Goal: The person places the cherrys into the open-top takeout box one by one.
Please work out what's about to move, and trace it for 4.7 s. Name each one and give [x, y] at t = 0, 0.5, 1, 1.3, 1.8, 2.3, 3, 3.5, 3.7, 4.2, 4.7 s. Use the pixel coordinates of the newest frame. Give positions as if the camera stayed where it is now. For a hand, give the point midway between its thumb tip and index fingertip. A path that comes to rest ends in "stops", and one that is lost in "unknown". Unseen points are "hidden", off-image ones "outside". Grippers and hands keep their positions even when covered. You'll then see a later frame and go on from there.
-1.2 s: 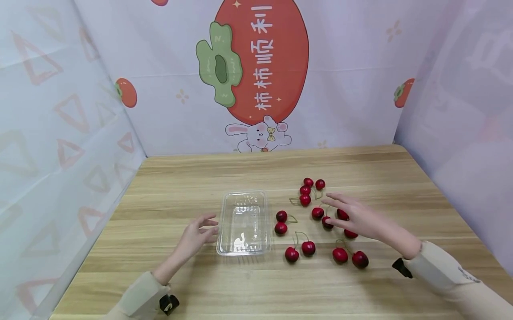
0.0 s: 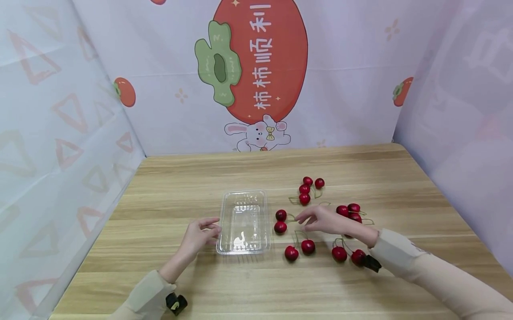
pair of red cherries: [299, 250] [299, 250] [299, 250] [299, 251] [297, 250] [294, 241] [275, 228] [262, 220] [259, 217] [256, 212] [257, 210]
right hand: [301, 226] [297, 230] [296, 232] [295, 233] [296, 232] [294, 222] [280, 208] [268, 203] [265, 201] stops

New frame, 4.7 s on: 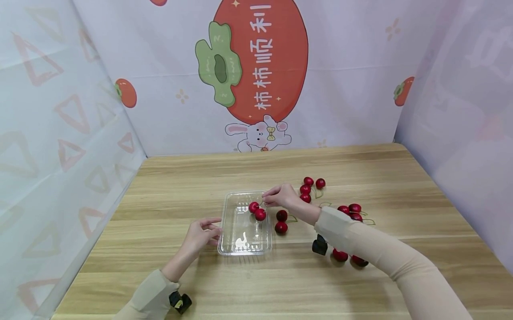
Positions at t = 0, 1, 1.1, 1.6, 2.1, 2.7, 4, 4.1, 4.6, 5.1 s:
right hand: [263, 199] [262, 203] [262, 203] [263, 202] [271, 202] [286, 209] [293, 215] stops

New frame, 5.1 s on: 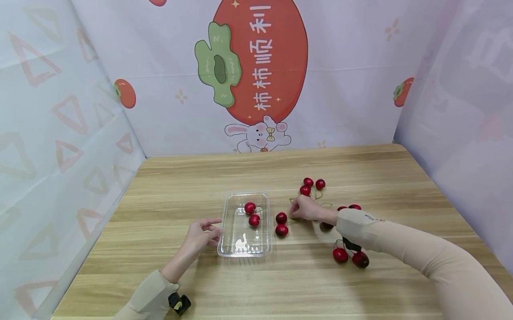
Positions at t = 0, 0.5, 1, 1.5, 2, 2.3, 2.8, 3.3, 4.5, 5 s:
pair of red cherries: [281, 224] [279, 223] [279, 217] [279, 212] [274, 207] [266, 210] [261, 220] [259, 226] [258, 233] [259, 233]
right hand: [292, 217] [292, 216] [292, 209] [292, 204] [286, 198] [278, 200] [272, 209] [270, 214] [266, 221] [266, 221]

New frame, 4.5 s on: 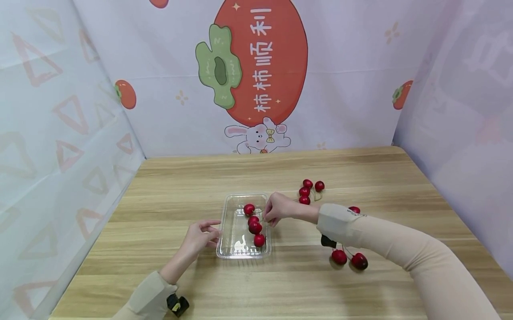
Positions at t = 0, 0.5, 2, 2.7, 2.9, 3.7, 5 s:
right hand: [265, 222] [265, 222] [272, 206] [282, 199] [285, 199] [288, 199] [291, 201]

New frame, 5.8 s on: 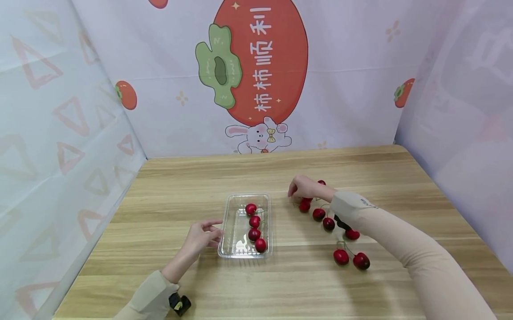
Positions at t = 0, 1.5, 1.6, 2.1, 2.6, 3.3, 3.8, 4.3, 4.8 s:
pair of red cherries: [305, 204] [289, 197] [288, 197] [275, 199] [259, 202] [246, 208] [241, 209] [241, 212] [242, 214]
right hand: [292, 197] [278, 187] [277, 186] [265, 186] [251, 188] [243, 192] [243, 196] [244, 199] [245, 202]

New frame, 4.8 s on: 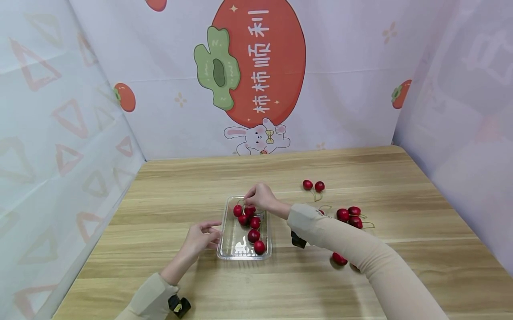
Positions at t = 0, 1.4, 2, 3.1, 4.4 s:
right hand: [244, 204] [259, 198] [277, 195] [310, 198] [316, 201]

